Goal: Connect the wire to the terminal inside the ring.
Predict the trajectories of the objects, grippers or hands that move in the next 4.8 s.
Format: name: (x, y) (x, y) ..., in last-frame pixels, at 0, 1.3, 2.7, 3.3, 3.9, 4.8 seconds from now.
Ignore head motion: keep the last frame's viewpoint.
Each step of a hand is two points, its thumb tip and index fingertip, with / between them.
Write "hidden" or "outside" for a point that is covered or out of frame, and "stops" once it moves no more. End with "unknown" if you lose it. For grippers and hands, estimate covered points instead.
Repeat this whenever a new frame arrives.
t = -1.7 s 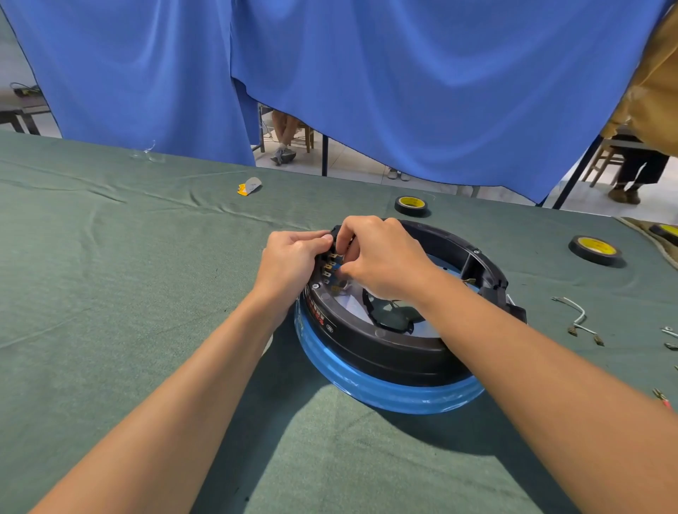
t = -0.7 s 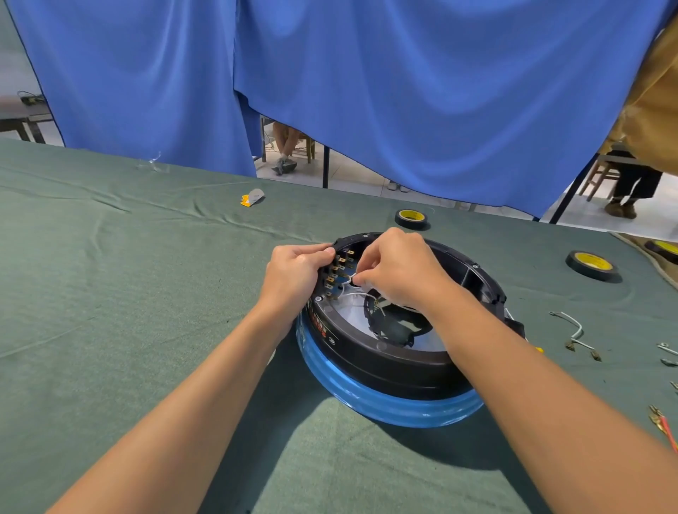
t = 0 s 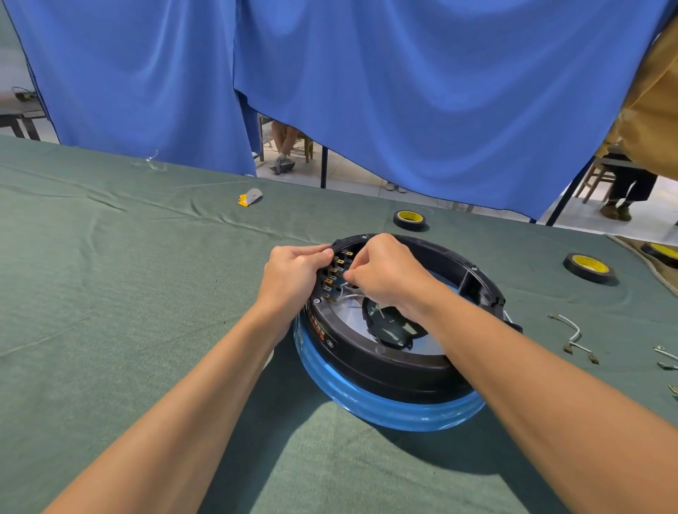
left hand: (329, 253)/(334, 248) (330, 255)/(335, 247) (329, 255)/(332, 247) (307, 268)/(319, 277) (310, 268)/(323, 288) (306, 270)/(309, 306)
right hand: (350, 271)/(346, 276) (331, 293)/(328, 292) (335, 287)/(333, 290) (330, 292)/(331, 294) (330, 293)/(331, 291) (333, 289)/(335, 286)

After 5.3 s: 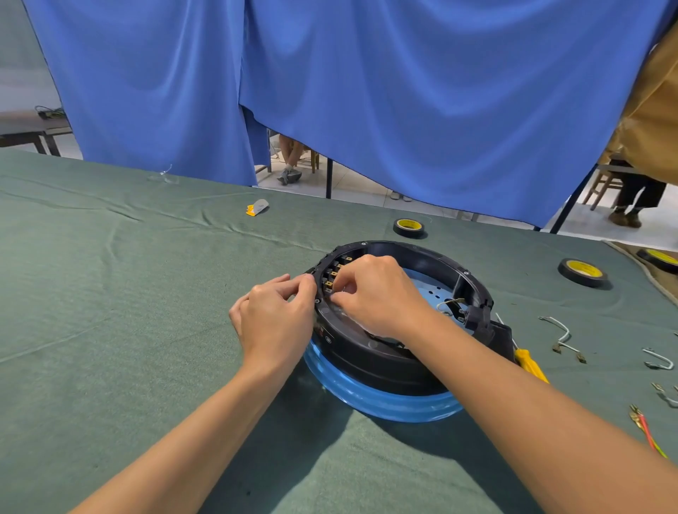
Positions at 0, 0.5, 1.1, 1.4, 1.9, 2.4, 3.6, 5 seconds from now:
white wire with brass terminals: hidden hidden (359, 300) (359, 301) (361, 296) (391, 308) stops
long white multi-connector wire: (667, 397) (667, 397) (667, 397) (667, 397) (667, 397) (667, 397) (667, 397) (553, 368)
left hand: (307, 275)/(320, 302) (312, 273)/(319, 255) (305, 277)/(315, 258) (305, 279)/(320, 260) (322, 271)/(336, 252) (321, 273)/(334, 254) (538, 338)/(520, 311) (544, 347)/(519, 318)
right hand: (331, 293)/(331, 290) (335, 292)/(325, 289) (361, 290)/(358, 292) (363, 287)/(352, 279) (373, 279)/(362, 275) (376, 255)/(368, 252) (546, 358)/(523, 351) (632, 394)/(587, 363)

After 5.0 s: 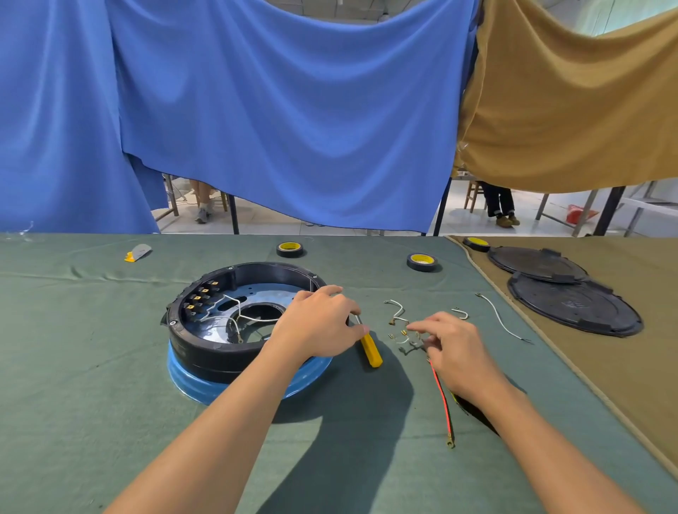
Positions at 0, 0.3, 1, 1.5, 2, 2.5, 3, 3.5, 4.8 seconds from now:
long white multi-connector wire: (413, 341) (404, 345) (408, 319) (349, 274) (312, 279) (280, 286) (256, 317) (260, 321) (259, 327)
left hand: (368, 322)/(358, 304) (367, 319)/(358, 304) (372, 303)/(368, 298) (337, 262)/(347, 277) (295, 239)/(315, 242) (179, 262)/(185, 263) (197, 291)/(204, 275) (202, 285)/(205, 273) (200, 284)/(205, 271)
right hand: (433, 341)/(405, 327) (418, 334)/(406, 321) (401, 303)/(403, 296) (373, 259)/(370, 254) (306, 233)/(297, 233) (265, 257)/(256, 262) (239, 283)/(231, 291) (241, 286)/(237, 290) (228, 292)/(225, 293)

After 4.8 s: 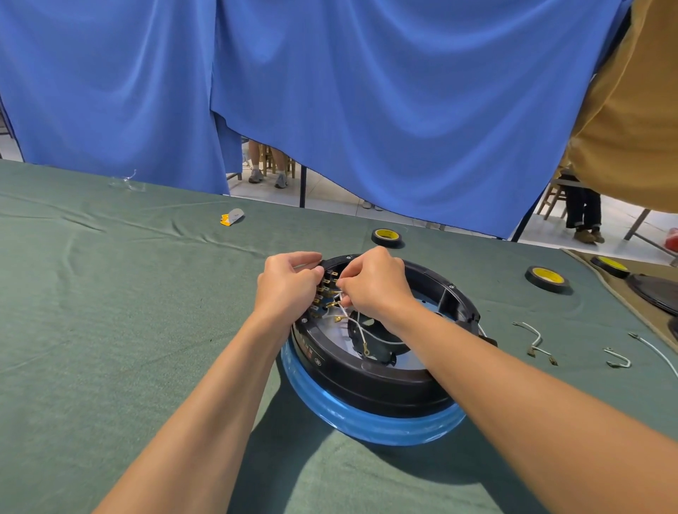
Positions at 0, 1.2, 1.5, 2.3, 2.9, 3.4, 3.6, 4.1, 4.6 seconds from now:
long white multi-connector wire: (352, 319) (356, 326) (350, 321) (353, 320) (352, 320) (346, 320) (336, 315) (335, 314) (329, 314)
right hand: (343, 282)/(338, 282) (333, 293)/(326, 296) (342, 294)/(330, 294) (334, 293)/(334, 291) (335, 288)/(335, 291) (330, 284)/(333, 287) (330, 284)/(335, 286) (329, 282)/(332, 286) (318, 295)/(317, 294)

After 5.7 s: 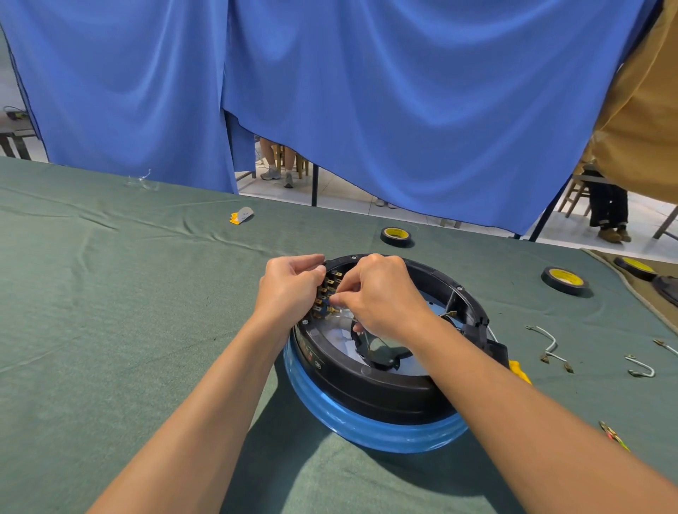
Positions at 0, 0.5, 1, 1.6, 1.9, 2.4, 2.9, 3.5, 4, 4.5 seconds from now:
left hand: (321, 268)/(325, 255) (319, 268)/(322, 255) (320, 268)/(323, 257) (320, 268)/(323, 256) (320, 269)/(323, 256) (320, 268)/(324, 256) (318, 268)/(322, 255) (309, 265)/(322, 276) (306, 283)/(312, 280) (301, 285)/(312, 284)
right hand: (327, 293)/(331, 297) (329, 291)/(330, 297) (328, 290)/(326, 295) (320, 307)/(321, 309) (315, 312)/(319, 313) (320, 312)/(324, 313) (318, 305)/(321, 309) (318, 308)/(322, 310) (321, 304)/(321, 308) (315, 304)/(318, 306)

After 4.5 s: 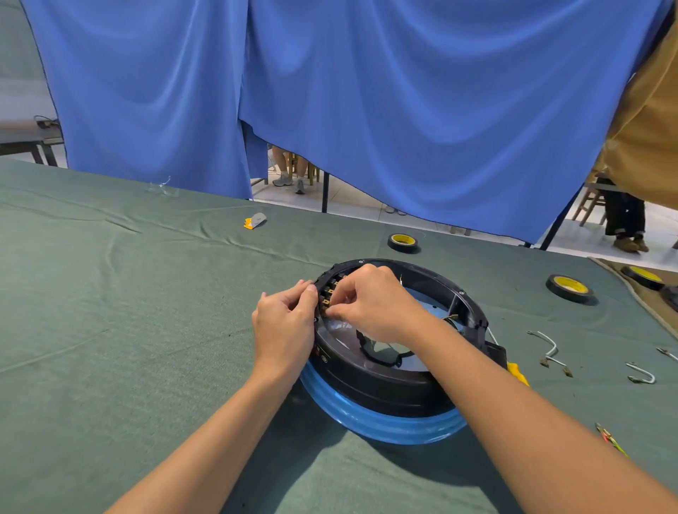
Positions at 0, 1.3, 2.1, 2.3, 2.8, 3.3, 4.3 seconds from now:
short bent white wire: (553, 348) (553, 348) (545, 353) (548, 353) (541, 356) (566, 369) (415, 277)
left hand: (310, 287)/(320, 286) (523, 318)/(481, 318) (523, 348)/(508, 323) (523, 348)/(509, 326) (525, 348)/(510, 326) (525, 343)/(511, 323) (405, 231)/(411, 244)
right hand: (323, 305)/(325, 306) (540, 338)/(530, 326) (575, 371)/(545, 351) (573, 372)/(541, 353) (546, 365)/(534, 356) (550, 355)/(550, 356) (421, 243)/(413, 245)

